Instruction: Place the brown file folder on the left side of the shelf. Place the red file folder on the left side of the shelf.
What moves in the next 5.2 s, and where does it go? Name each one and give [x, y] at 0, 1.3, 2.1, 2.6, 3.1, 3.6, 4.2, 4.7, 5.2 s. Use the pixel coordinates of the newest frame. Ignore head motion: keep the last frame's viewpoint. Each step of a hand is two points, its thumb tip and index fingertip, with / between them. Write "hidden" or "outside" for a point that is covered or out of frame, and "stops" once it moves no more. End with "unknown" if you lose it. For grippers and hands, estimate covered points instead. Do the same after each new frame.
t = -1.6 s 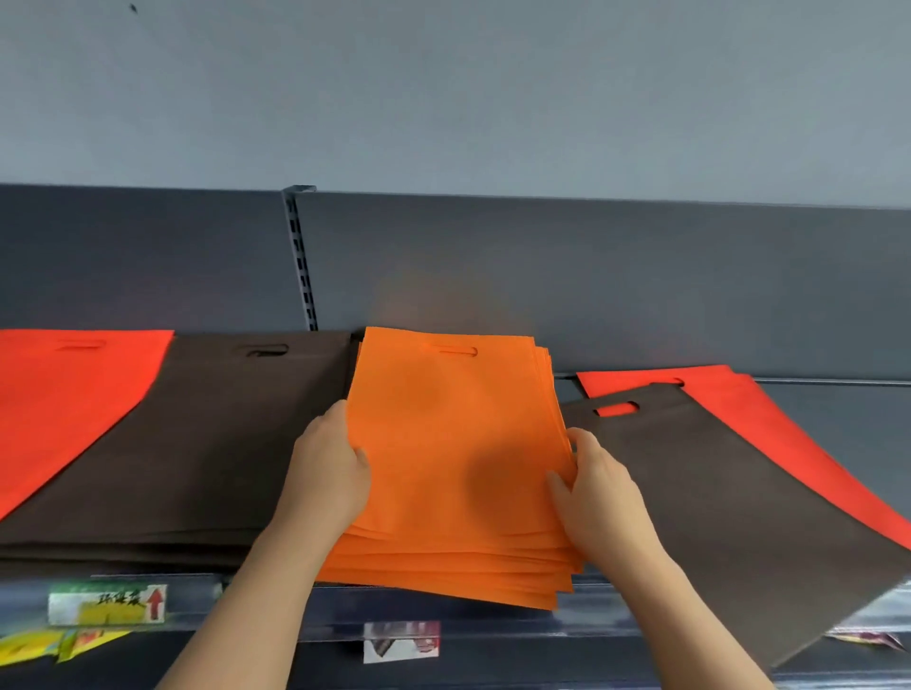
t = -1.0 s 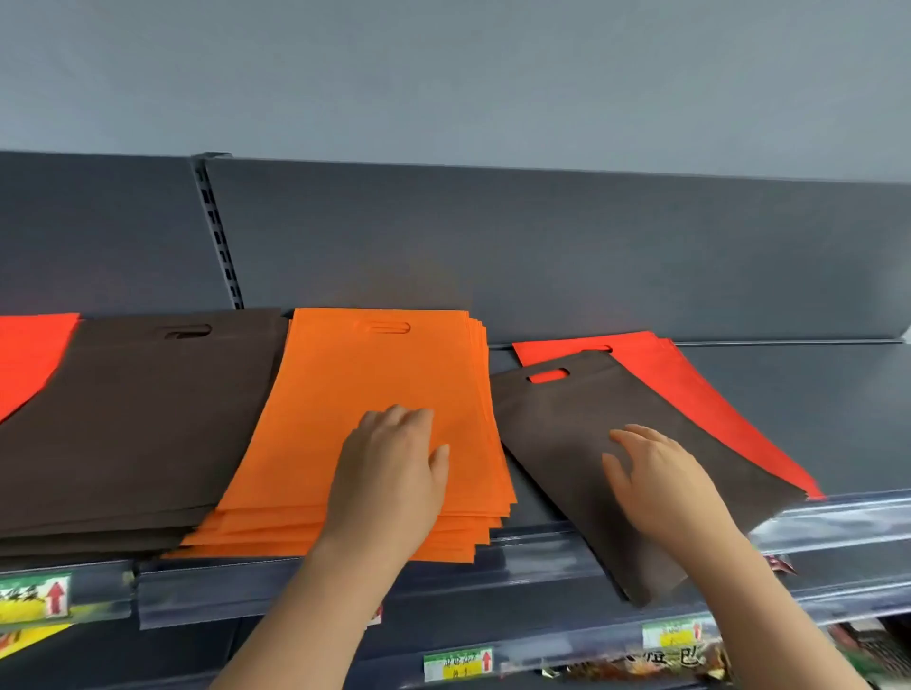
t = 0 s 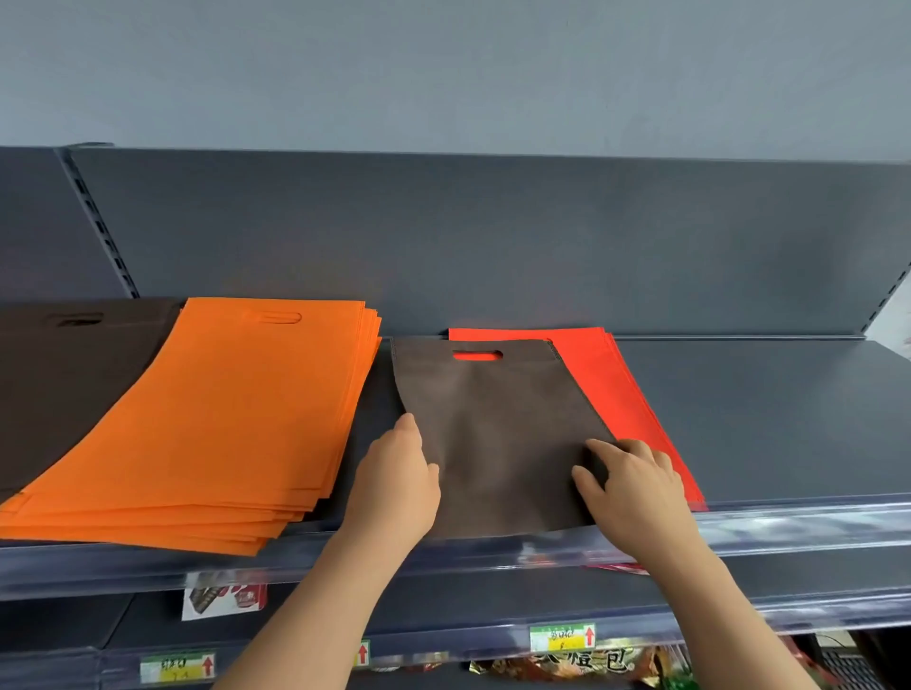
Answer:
brown bag-like folders: [498, 438] [130, 379] outside [47, 391] stops
thin bunch of red bag-like folders: [612, 391] [612, 391] [612, 391] [612, 391] [612, 391] [612, 391] [533, 418] [524, 417] [518, 416]
left hand: [432, 455]/[422, 421] [19, 379]/[9, 335] outside outside [220, 423]/[226, 406] [421, 426]/[419, 414] [469, 447]/[442, 433] [478, 435]/[458, 436] [461, 438]/[435, 411]
right hand: [577, 461]/[586, 437] [245, 386]/[247, 383] [31, 432]/[75, 391] [106, 419]/[151, 382] [370, 453]/[389, 442] [567, 463]/[578, 478] [587, 465]/[603, 473] [574, 471]/[615, 424] [600, 453]/[624, 435]

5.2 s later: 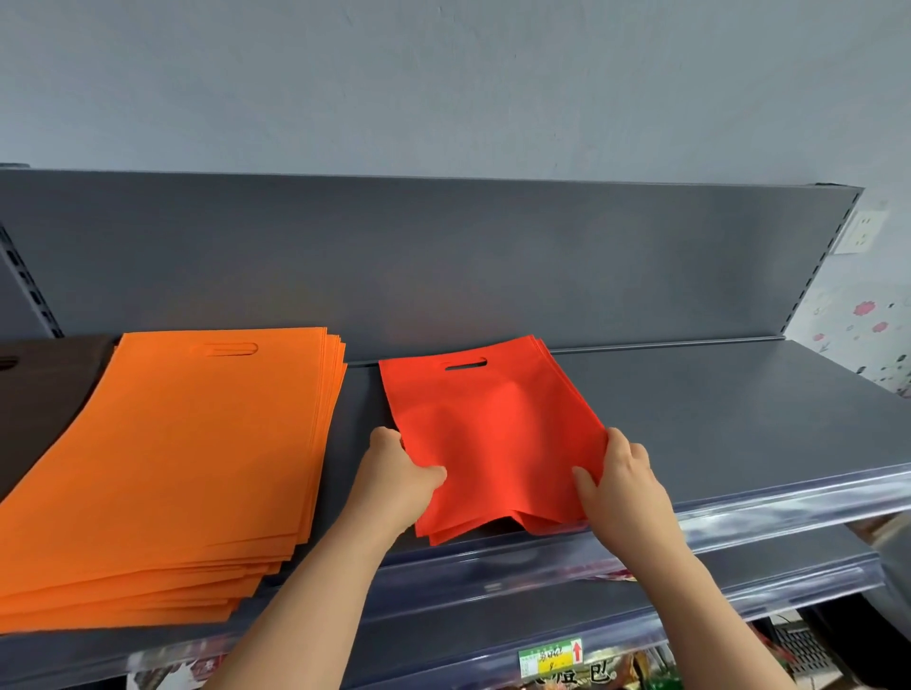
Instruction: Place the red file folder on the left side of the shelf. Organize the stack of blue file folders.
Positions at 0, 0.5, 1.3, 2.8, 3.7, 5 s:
thin bunch of red bag-like folders: [491, 434] [441, 387] outside outside hidden hidden
left hand: [443, 463]/[412, 437] [347, 414]/[316, 347] outside outside outside outside
right hand: [580, 465]/[600, 445] [557, 432]/[540, 412] outside outside outside outside

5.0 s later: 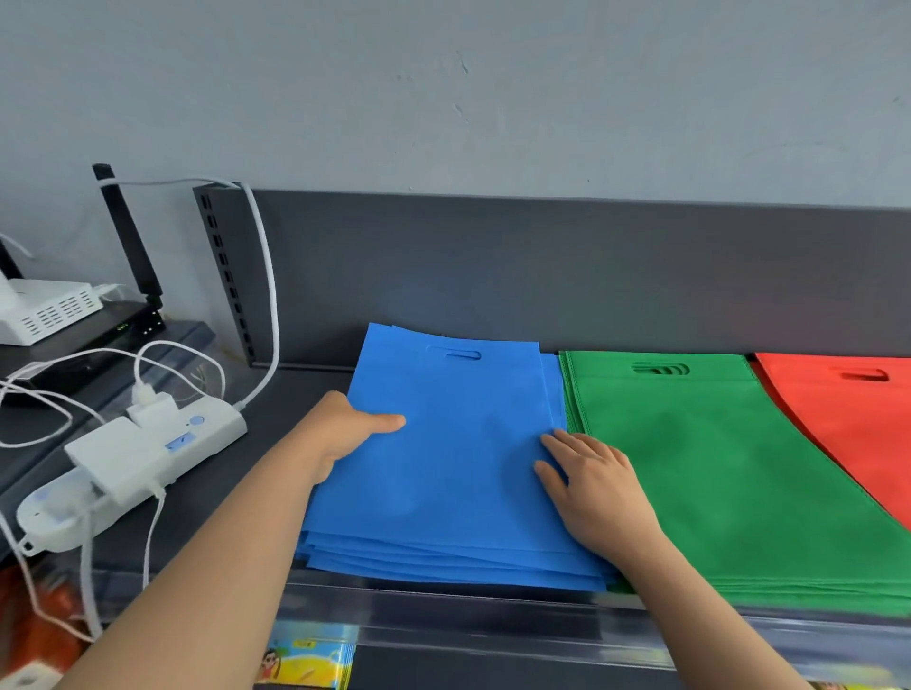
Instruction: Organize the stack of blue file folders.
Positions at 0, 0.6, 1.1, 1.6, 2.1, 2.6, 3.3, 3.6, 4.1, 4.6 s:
stack of blue bag-like folders: [444, 455] [432, 364] [437, 361] [440, 299] [434, 340] [439, 346] [437, 347] [445, 345] [440, 373] [433, 358]
left hand: [408, 421]/[400, 413] [355, 366]/[328, 307] [334, 306]/[315, 271] [303, 237]/[297, 198] [316, 238]/[303, 199] [290, 141]/[289, 212] [267, 177]/[246, 225] [291, 188]/[318, 201] [310, 263]/[322, 271] [292, 241]/[303, 240]
right hand: [537, 455]/[539, 425] [514, 371]/[521, 359] [550, 323]/[551, 289] [576, 230]/[580, 192] [585, 165]/[582, 201] [587, 153]/[572, 214] [572, 220]/[551, 212] [555, 260]/[570, 218] [538, 249]/[558, 205] [562, 263]/[562, 221]

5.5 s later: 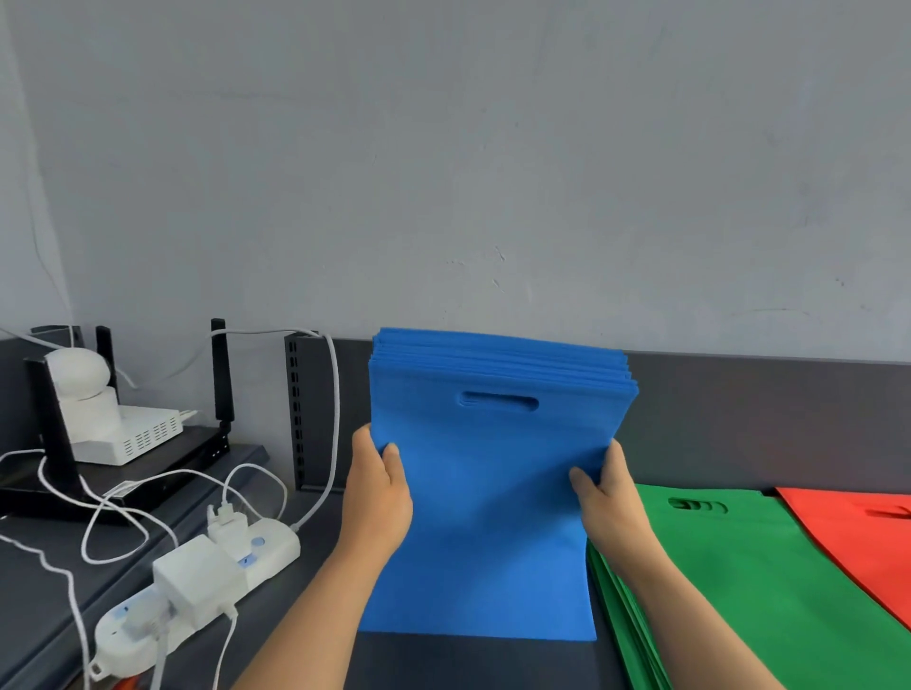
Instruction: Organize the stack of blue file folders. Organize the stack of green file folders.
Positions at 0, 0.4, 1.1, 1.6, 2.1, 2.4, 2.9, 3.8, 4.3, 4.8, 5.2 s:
stack of blue bag-like folders: [487, 487] [492, 491] [470, 570] [464, 588] [456, 584] [459, 585] [461, 582] [412, 579] stops
stack of green bag-like folders: [747, 583] [747, 583] [747, 583] [747, 583] [747, 583] [747, 583] [747, 583] [747, 583] outside outside outside
left hand: [390, 441]/[397, 430] [409, 505]/[387, 443] [379, 556]/[384, 553] [374, 567]/[368, 567] [370, 572]/[359, 574] [376, 562]/[356, 543] [390, 542]/[369, 527] [659, 573]/[605, 574] [669, 542]/[612, 525] [670, 476]/[632, 426] [662, 436]/[621, 408]
right hand: [577, 469]/[572, 441] [582, 457]/[579, 432] [560, 567]/[542, 545] [543, 577]/[548, 580] [538, 575]/[538, 577] [547, 576]/[535, 564] [555, 562]/[557, 555] [778, 598]/[770, 565] [779, 599]/[768, 565] [792, 473]/[802, 467] [846, 444]/[852, 427]

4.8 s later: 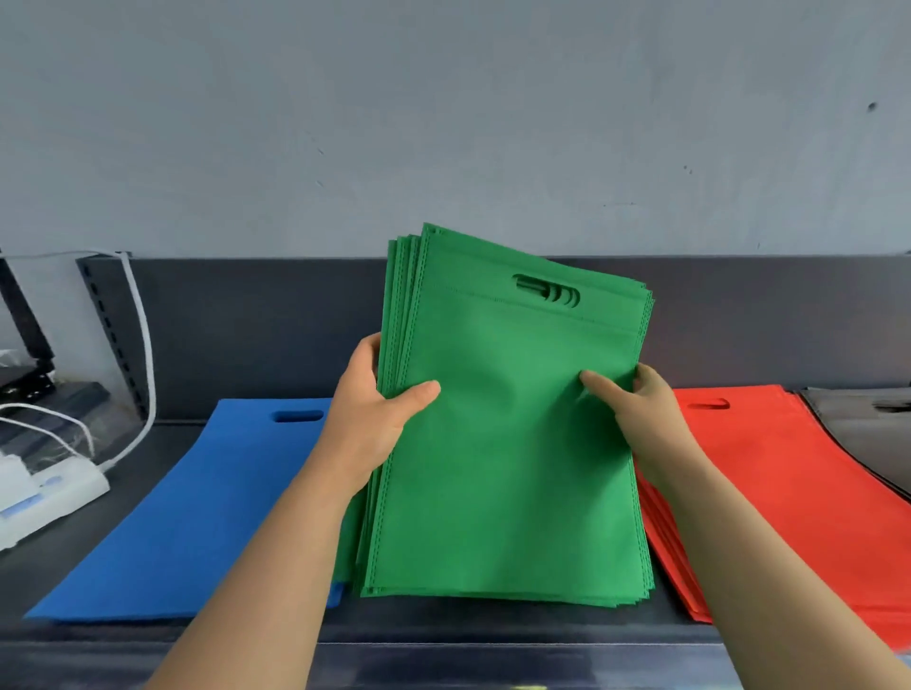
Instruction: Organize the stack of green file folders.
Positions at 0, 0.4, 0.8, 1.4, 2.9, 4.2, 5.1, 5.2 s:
stack of green bag-like folders: [512, 424] [525, 431] [532, 432] [533, 447] [532, 384] [522, 407] [512, 403] [514, 415]
left hand: [436, 384]/[408, 335] [427, 344]/[402, 317] [416, 295]/[421, 286] [392, 246]/[401, 311] [425, 241]/[418, 283] [393, 303]/[404, 268] [409, 350]/[390, 329] [409, 358]/[399, 341]
right hand: [577, 372]/[600, 366] [619, 341]/[633, 322] [673, 244]/[653, 290] [679, 247]/[648, 276] [661, 236]/[667, 258] [639, 323]/[635, 283] [609, 394]/[596, 377] [605, 403]/[593, 387]

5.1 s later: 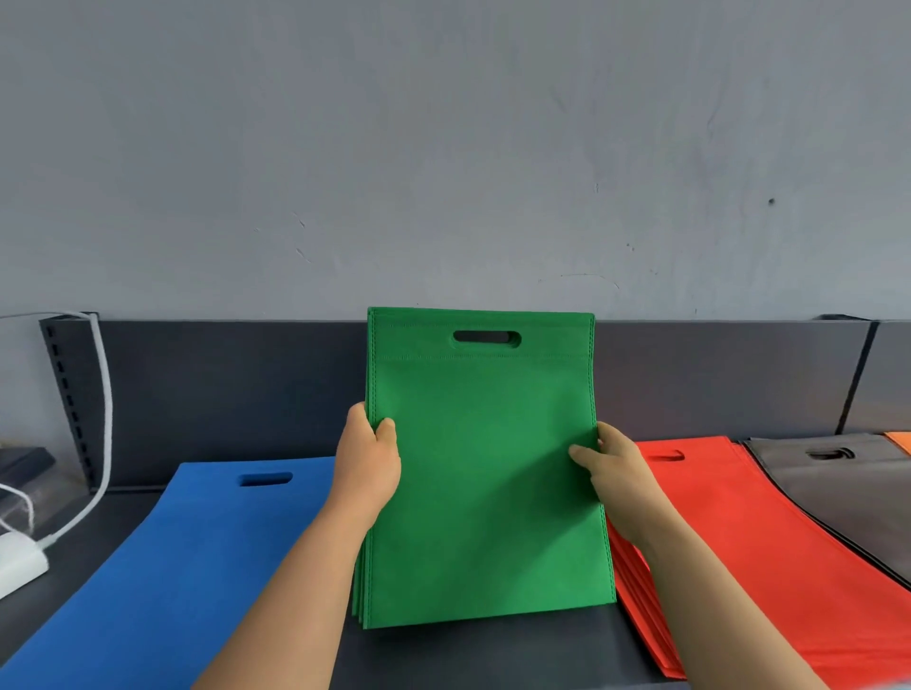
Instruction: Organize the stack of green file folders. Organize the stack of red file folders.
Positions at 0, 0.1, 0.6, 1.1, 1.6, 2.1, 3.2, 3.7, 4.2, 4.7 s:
stack of green bag-like folders: [484, 462] [486, 474] [478, 552] [478, 566] stops
thick stack of red bag-like folders: [754, 555] [754, 555] [754, 555] [754, 555] [754, 555] [754, 555] [754, 555] [754, 555] [888, 533] outside
left hand: [385, 413]/[366, 392] [385, 420]/[374, 403] [380, 512]/[383, 511] [379, 543]/[371, 504] [443, 662]/[354, 564] outside/[365, 565] [462, 616]/[402, 513] [671, 537]/[615, 521] [684, 513]/[609, 511] [714, 459]/[645, 411]
right hand: [574, 452]/[561, 435] [571, 460]/[559, 445] [559, 528]/[552, 517] [560, 538]/[568, 544] [547, 647]/[587, 560] [547, 667]/[583, 560] [604, 642]/[630, 538] [776, 557]/[773, 507] [784, 565]/[762, 521] [790, 463]/[790, 453]

